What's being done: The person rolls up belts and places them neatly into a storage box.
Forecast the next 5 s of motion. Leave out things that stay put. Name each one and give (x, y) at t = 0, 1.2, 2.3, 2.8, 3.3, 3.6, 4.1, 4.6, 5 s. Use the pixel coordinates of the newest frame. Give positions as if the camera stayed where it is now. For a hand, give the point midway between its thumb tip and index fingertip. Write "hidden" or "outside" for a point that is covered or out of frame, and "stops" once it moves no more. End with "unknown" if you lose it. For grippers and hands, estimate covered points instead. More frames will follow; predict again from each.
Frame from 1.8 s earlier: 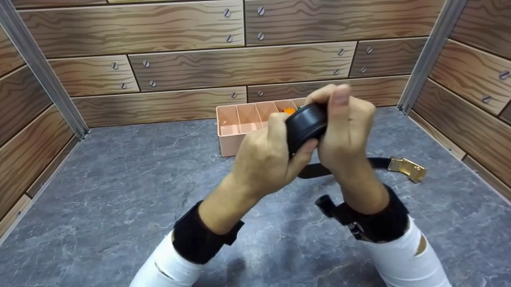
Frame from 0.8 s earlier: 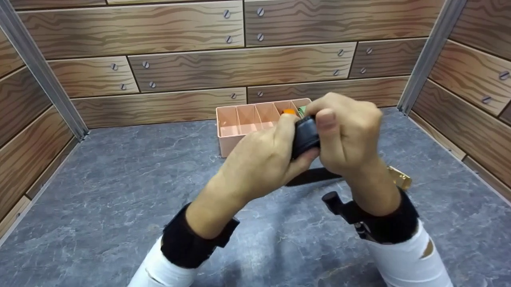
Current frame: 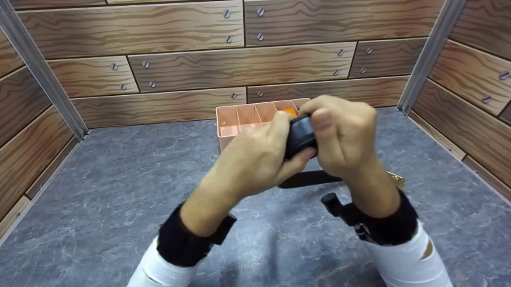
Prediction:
black leather belt with gold buckle: (301, 136) (291, 141) (296, 139) (297, 129) (309, 123) (294, 137) (301, 127) (304, 129) (299, 132)
right hand: (316, 119) (307, 125) (314, 126) (315, 111) (332, 100) (309, 115) (325, 101) (326, 106) (318, 108)

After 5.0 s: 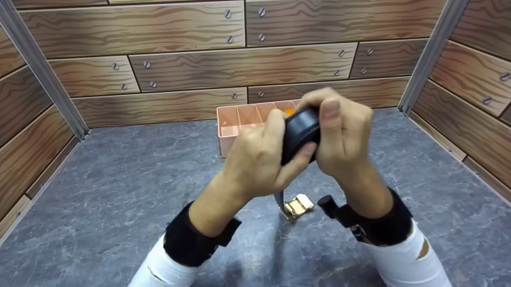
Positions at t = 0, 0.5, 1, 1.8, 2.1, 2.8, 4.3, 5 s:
black leather belt with gold buckle: (301, 132) (308, 128) (313, 132) (310, 136) (318, 128) (317, 131) (314, 133) (303, 140)
left hand: (306, 142) (314, 143) (319, 143) (316, 146) (318, 145) (318, 146) (316, 149) (313, 151)
right hand: (321, 108) (333, 102) (338, 106) (334, 110) (343, 99) (342, 101) (337, 104) (324, 114)

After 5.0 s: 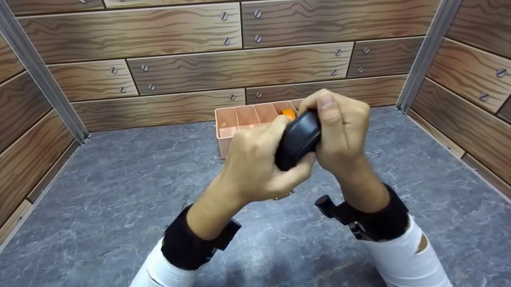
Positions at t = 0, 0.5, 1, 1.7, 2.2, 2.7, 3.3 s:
black leather belt with gold buckle: (298, 140) (306, 128) (328, 116) (282, 103) (269, 104) (267, 112) hidden
left hand: (308, 150) (315, 138) (337, 160) (295, 113) (283, 111) (279, 118) unknown
right hand: (317, 113) (328, 97) (337, 87) (307, 87) (279, 108) (267, 107) unknown

